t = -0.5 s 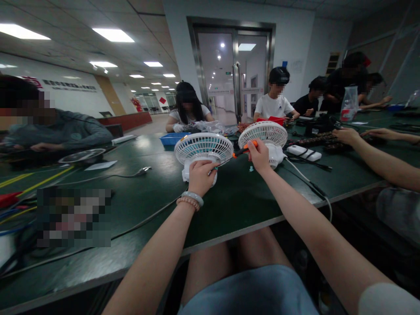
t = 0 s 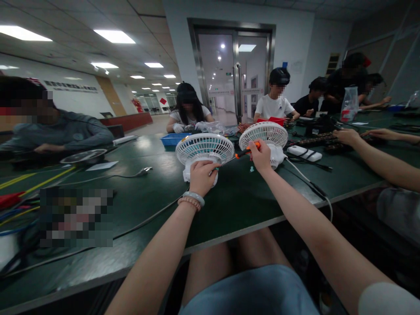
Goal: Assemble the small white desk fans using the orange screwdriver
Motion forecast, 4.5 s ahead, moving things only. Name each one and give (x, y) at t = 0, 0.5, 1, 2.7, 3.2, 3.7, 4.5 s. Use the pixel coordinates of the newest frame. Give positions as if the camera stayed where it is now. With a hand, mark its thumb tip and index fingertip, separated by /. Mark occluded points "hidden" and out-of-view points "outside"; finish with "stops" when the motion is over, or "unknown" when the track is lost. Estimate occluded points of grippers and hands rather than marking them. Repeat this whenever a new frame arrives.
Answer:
orange and black screwdriver: (242, 154) (243, 154) (244, 156) (244, 175) stops

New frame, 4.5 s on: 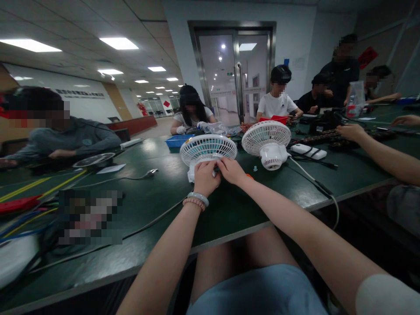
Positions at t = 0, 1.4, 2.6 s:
left hand: (219, 172)/(220, 164) (197, 161)/(178, 157) (212, 165)/(192, 152)
right hand: (218, 162)/(219, 166) (219, 179)/(218, 167) (223, 179)/(218, 167)

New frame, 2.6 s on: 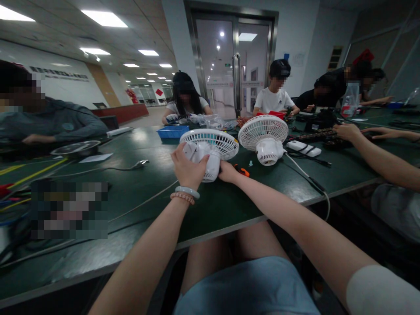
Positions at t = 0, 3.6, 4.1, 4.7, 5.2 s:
white desk fan with teal blades: (209, 152) (190, 150) stops
left hand: (206, 158)/(186, 144) (228, 174)/(235, 162) (238, 176)/(237, 172) (244, 167)/(243, 156) (251, 169)/(253, 161)
right hand: (217, 174)/(212, 161) (244, 166)/(245, 162) (246, 166)/(245, 161) (249, 147)/(250, 145) (259, 153)/(270, 141)

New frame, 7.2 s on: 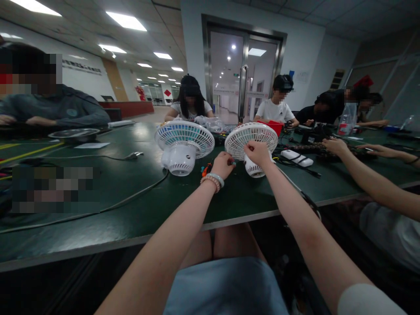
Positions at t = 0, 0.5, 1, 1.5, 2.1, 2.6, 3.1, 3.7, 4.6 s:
left hand: (234, 165)/(234, 163) (235, 163)/(234, 155) (232, 161)/(234, 156) (231, 160)/(234, 154) (235, 160)/(237, 154) (237, 164)/(237, 163) (242, 164)/(244, 162) stops
right hand: (246, 146)/(249, 153) (243, 156)/(239, 155) (240, 162)/(233, 160) (239, 160)/(233, 158) (238, 159)/(235, 157) (247, 142)/(246, 148) (247, 142)/(246, 148) (244, 145)/(243, 152) (242, 146)/(243, 153)

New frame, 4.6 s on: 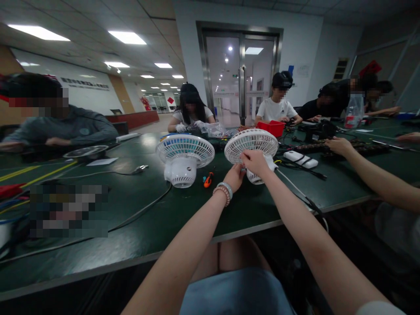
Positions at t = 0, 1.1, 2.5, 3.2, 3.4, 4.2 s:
right hand: (242, 155)/(243, 161) (242, 155)/(245, 161) (243, 156)/(245, 162) (248, 158)/(245, 159) (247, 160)/(245, 161) (248, 171)/(247, 168)

